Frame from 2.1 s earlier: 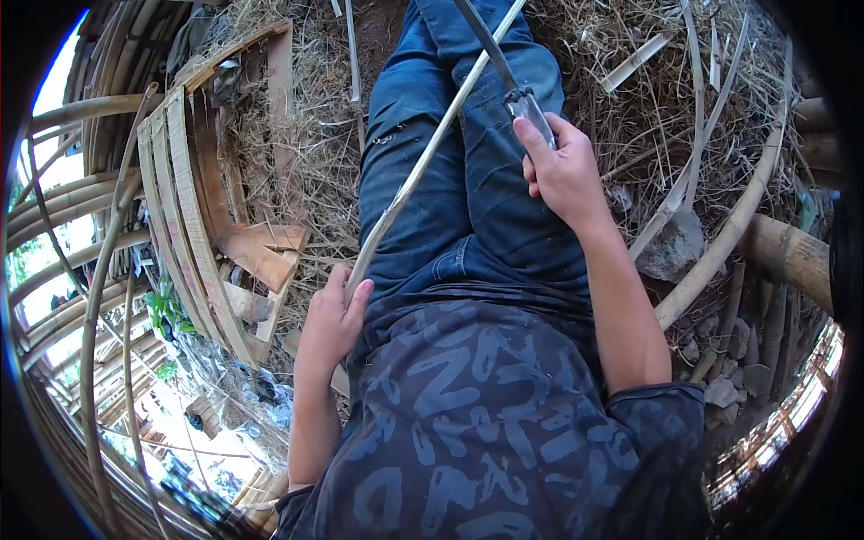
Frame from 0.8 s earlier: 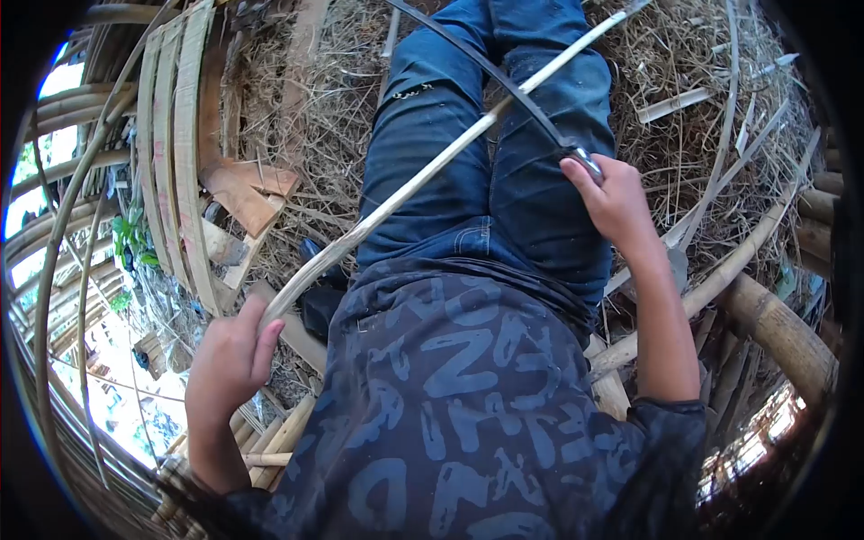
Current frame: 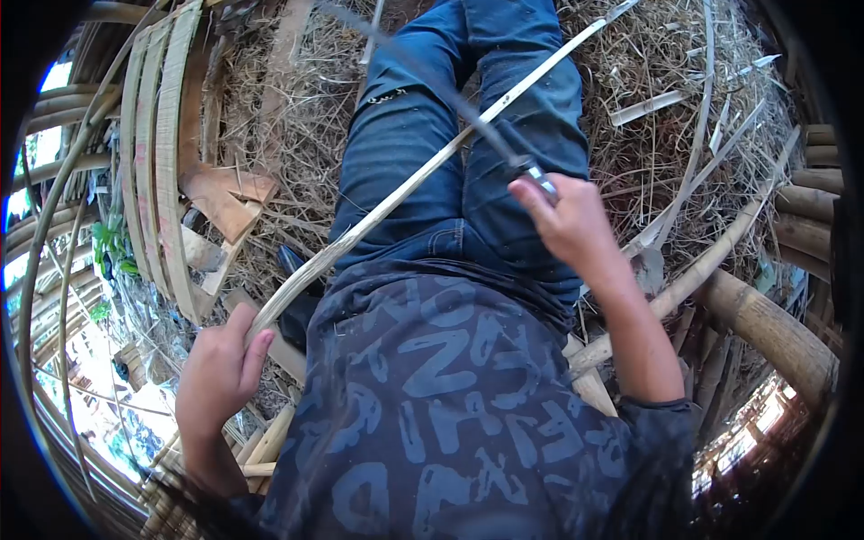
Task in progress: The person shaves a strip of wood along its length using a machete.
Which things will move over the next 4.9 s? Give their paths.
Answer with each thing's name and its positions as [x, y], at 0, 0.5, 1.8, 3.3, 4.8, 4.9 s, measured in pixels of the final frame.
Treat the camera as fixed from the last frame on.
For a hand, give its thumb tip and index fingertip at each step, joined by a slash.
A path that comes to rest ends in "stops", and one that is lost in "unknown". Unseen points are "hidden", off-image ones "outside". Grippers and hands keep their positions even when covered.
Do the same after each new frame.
machete: [448, 97] [439, 111] [512, 92] [550, 64] [417, 114] [389, 99]
long thin wood strip: [424, 173] [437, 172] [457, 179] [437, 158] [372, 182] [360, 171]
left hand: [267, 335]/[251, 333] [277, 327]/[261, 328] [281, 341]/[266, 340] [222, 362]/[210, 358] [271, 328]/[255, 342] [257, 318]/[241, 333]
right hand: [512, 186]/[536, 205] [501, 194]/[535, 208] [568, 172]/[595, 188] [594, 149]/[604, 175] [505, 211]/[539, 223] [481, 207]/[516, 224]

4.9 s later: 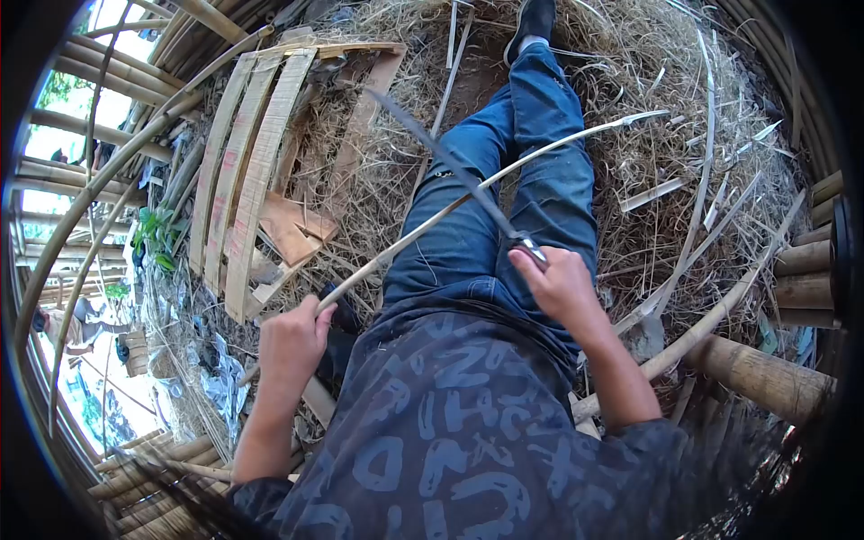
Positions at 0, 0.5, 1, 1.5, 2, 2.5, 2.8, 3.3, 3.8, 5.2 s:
machete: [462, 175] [504, 129] [458, 117] [551, 108] [539, 166] [509, 154] [441, 157] [440, 162] [435, 172] [427, 191]
long thin wood strip: [435, 220] [416, 179] [395, 182] [366, 145] [436, 200] [412, 176] [413, 152] [421, 158] [427, 178] [394, 188]
left hand: [332, 308]/[312, 318] [295, 264]/[272, 272] [277, 265]/[254, 271] [255, 226]/[232, 231] [348, 278]/[335, 284] [323, 245]/[312, 244] [323, 221]/[313, 218] [342, 224]/[327, 225] [353, 242]/[340, 244] [344, 232]/[327, 240]
right hand: [512, 254]/[535, 273] [536, 211]/[553, 236] [503, 196]/[522, 218] [534, 228]/[542, 229] [535, 235]/[542, 230] [519, 242]/[524, 231] [459, 255]/[462, 242] [460, 263]/[463, 250] [460, 274]/[462, 257] [471, 300]/[470, 279]

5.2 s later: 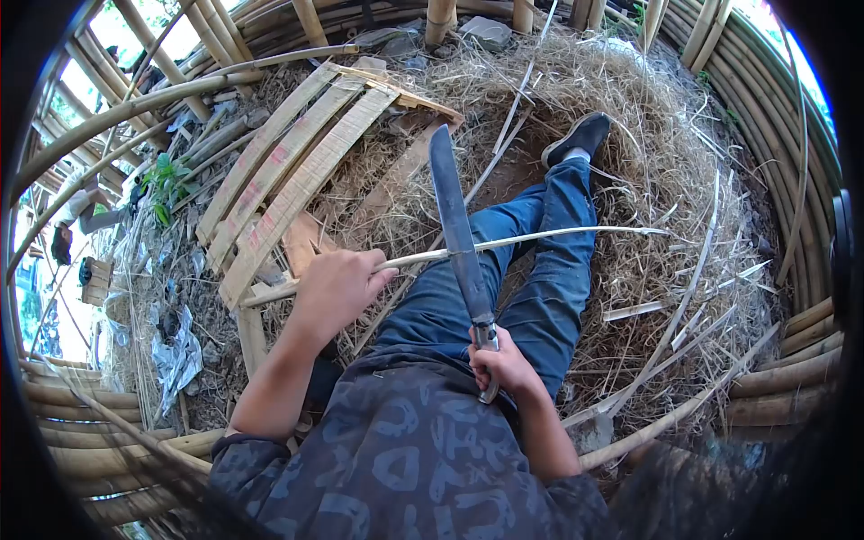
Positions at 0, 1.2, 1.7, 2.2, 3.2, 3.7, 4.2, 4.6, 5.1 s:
machete: [464, 262] [469, 262] [462, 272] [460, 273] [457, 273] [456, 291] [450, 295] [438, 262] [353, 257]
long thin wood strip: [448, 252] [446, 241] [452, 248] [445, 248] [447, 253] [467, 264] [470, 266] [480, 264] [480, 264]
left hand: [396, 273]/[375, 273] [393, 257]/[374, 257] [389, 267]/[372, 268] [390, 266]/[372, 264] [389, 270]/[373, 267] [387, 293]/[373, 287] [385, 304]/[374, 292] [435, 325]/[432, 312] [382, 305]/[392, 294]
right hand: [472, 360]/[476, 343] [478, 358]/[479, 342] [480, 363]/[477, 345] [474, 366]/[469, 344] [479, 372]/[470, 346] [476, 369]/[467, 347] [474, 367]/[465, 348] [448, 346]/[446, 324] [414, 374]/[412, 316]

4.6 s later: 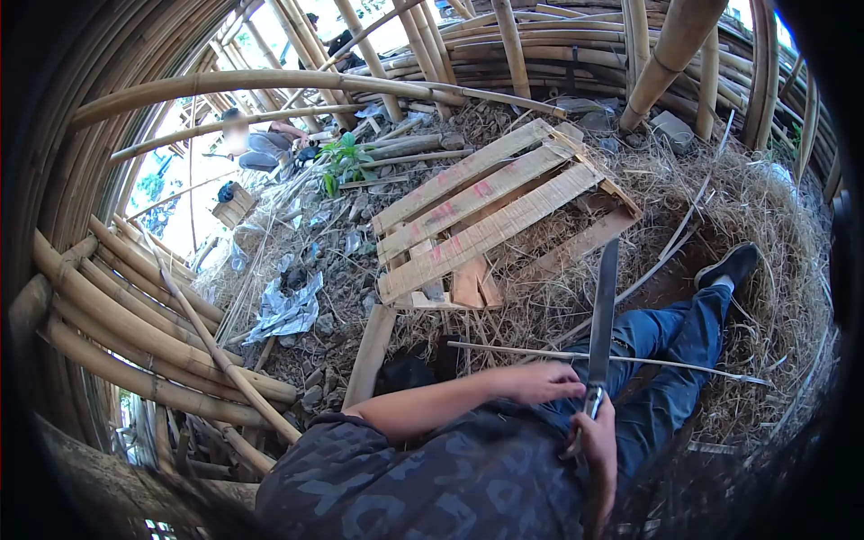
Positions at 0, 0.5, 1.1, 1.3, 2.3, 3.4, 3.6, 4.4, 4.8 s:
machete: [601, 344] [544, 313] [381, 243] [372, 250] [355, 272] [359, 222] [345, 211] [654, 316] [644, 363]
left hand: [580, 395]/[576, 384] [551, 363]/[560, 356] [393, 237]/[396, 246] [378, 233]/[378, 240] [356, 254]/[357, 260] [386, 228]/[385, 235] [365, 209]/[366, 217] [601, 388]/[604, 370] [558, 367]/[565, 345]
right hand: [576, 417]/[583, 398] [547, 428]/[567, 381] [597, 426]/[605, 404] [606, 428]/[612, 406] [612, 427]/[617, 409] [606, 421]/[609, 406] [607, 422]/[612, 406] [574, 409]/[589, 381] [594, 406]/[598, 390]

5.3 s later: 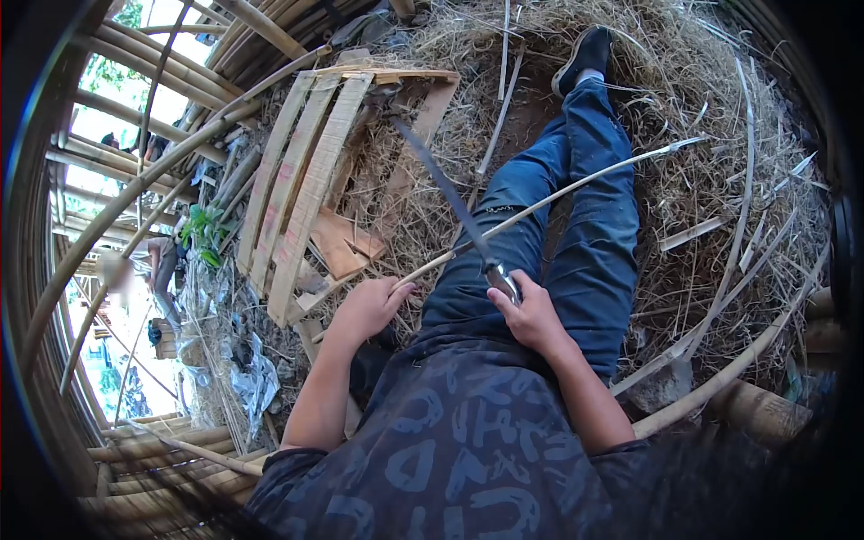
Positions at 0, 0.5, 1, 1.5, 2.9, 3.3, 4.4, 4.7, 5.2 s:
machete: [459, 208] [447, 209] [505, 188] [533, 176] [521, 204] [479, 217] [476, 217] [469, 230] [487, 223]
long thin wood strip: [483, 235] [472, 224] [471, 229] [475, 223] [474, 249] [476, 247] [515, 222] [539, 217] [551, 221]
left hand: [410, 286]/[396, 295] [384, 281]/[361, 288] [385, 289]/[362, 296] [388, 285]/[363, 293] [380, 309]/[358, 321] [382, 307]/[358, 320] [427, 279]/[409, 290] [444, 277]/[429, 291] [440, 269]/[418, 287]
right hand: [491, 287]/[504, 286] [498, 284]/[507, 287] [534, 269]/[540, 275] [552, 259]/[555, 273] [553, 280]/[561, 297] [530, 286]/[541, 304] [525, 282]/[538, 283] [513, 285]/[535, 294] [529, 268]/[555, 279]

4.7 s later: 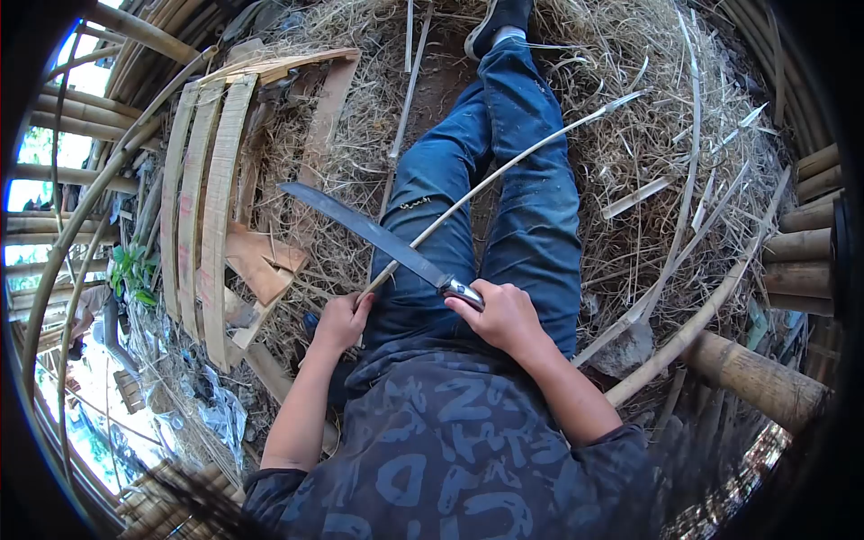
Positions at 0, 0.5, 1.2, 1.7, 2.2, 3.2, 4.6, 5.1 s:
machete: [389, 244] [408, 227] [427, 226] [458, 170] [464, 165] [490, 144] [485, 168] [543, 136]
long thin wood strip: [466, 198] [474, 194] [487, 187] [506, 172] [510, 174] [511, 170] [518, 195] [519, 191]
right hand: [449, 302]/[475, 301] [464, 274]/[495, 278] [489, 273]/[523, 273] [519, 224]/[552, 228] [527, 217]/[559, 223] [545, 200]/[568, 215] [531, 229]/[559, 245] [578, 200]/[596, 226]

